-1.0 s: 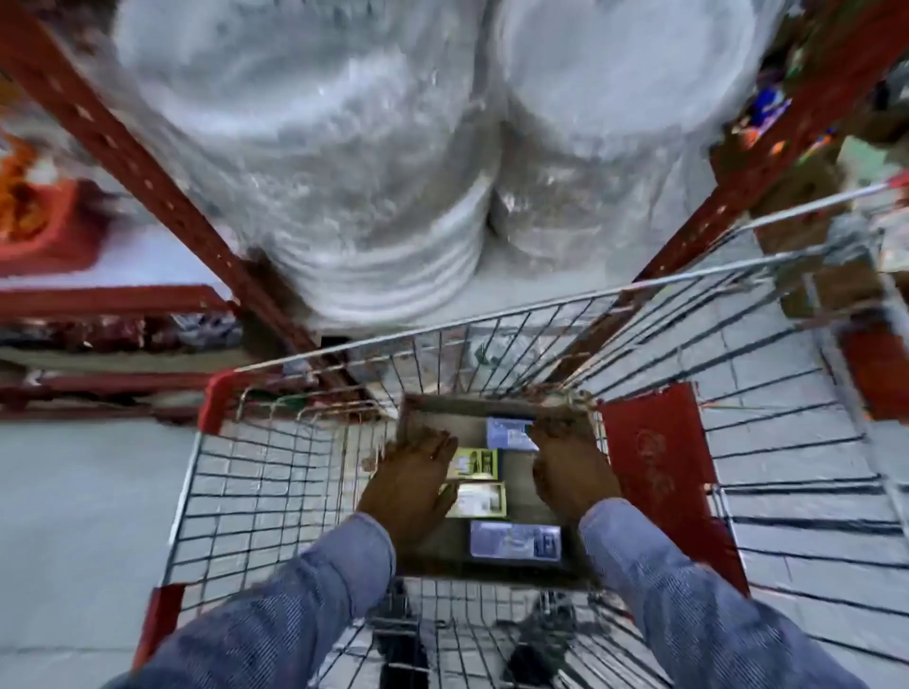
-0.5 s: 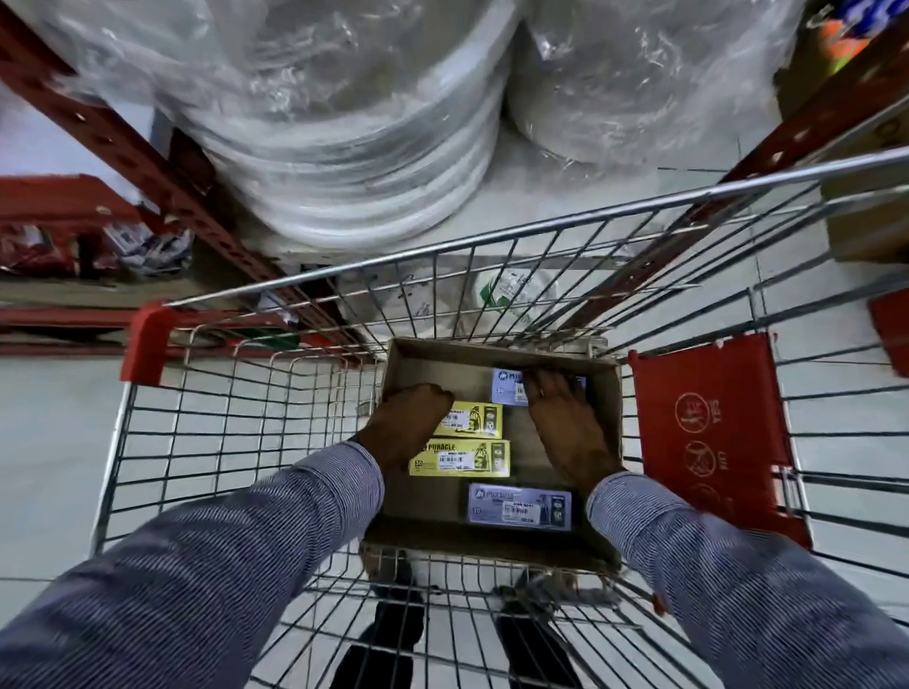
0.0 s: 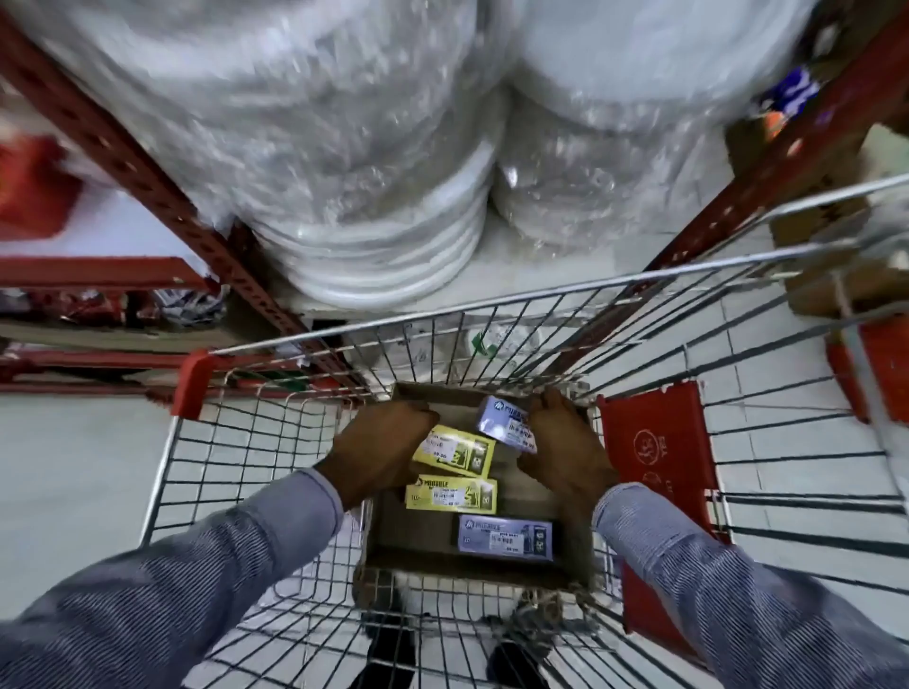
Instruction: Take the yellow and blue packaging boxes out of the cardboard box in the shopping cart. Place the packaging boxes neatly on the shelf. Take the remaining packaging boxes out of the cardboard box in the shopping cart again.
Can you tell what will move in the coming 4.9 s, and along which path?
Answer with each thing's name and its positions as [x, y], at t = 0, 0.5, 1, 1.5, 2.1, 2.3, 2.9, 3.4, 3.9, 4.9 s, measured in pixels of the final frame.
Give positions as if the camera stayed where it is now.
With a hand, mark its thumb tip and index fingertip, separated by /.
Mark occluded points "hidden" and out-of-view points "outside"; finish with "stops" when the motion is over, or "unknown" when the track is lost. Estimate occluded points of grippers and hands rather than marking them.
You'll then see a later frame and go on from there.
yellow packaging box: [452, 450] [235, 258] hidden hidden hidden hidden hidden hidden hidden hidden
blue packaging box: [513, 425] [726, 39] hidden hidden hidden hidden hidden hidden hidden hidden
blue packaging box: [506, 537] [506, 537] [506, 537] [506, 537] [506, 537] [506, 537] [506, 537] [506, 537] [506, 537] [507, 517]
left hand: [433, 475]/[437, 431] [76, 393]/[128, 126] unknown
right hand: [519, 459]/[527, 410] [799, 258]/outside unknown

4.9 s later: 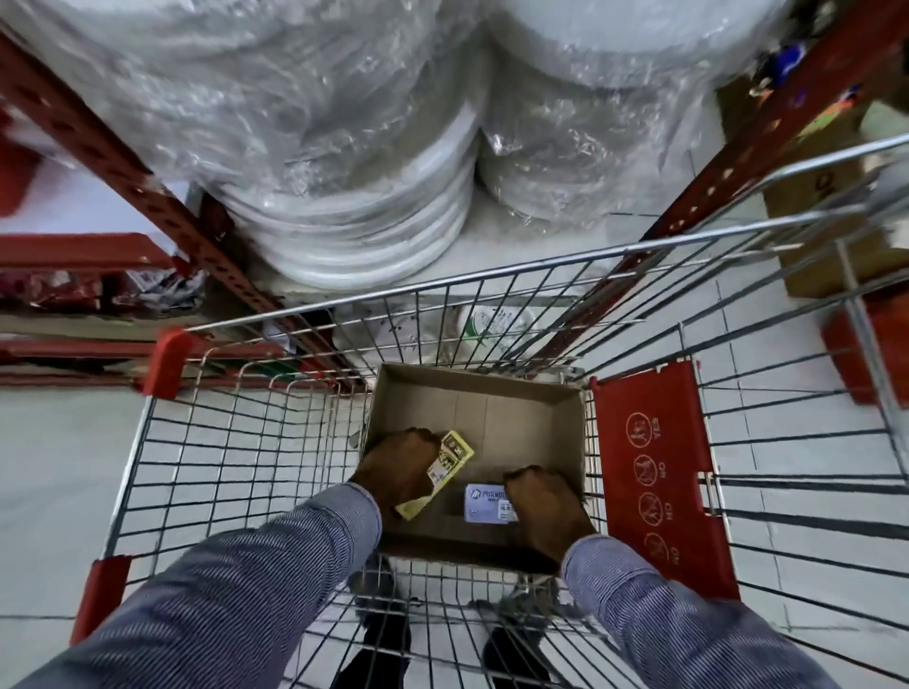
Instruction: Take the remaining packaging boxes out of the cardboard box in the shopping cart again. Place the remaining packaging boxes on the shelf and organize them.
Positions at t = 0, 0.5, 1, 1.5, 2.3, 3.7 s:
yellow packaging box: [436, 473] [443, 462] [349, 323] hidden hidden hidden
blue packaging box: [500, 504] [499, 506] [534, 408] hidden hidden hidden
left hand: [431, 477]/[434, 448] [434, 491]/[433, 454] [377, 385]/[356, 276] unknown
right hand: [505, 519]/[507, 488] [506, 531]/[510, 493] [514, 455]/[555, 377] unknown

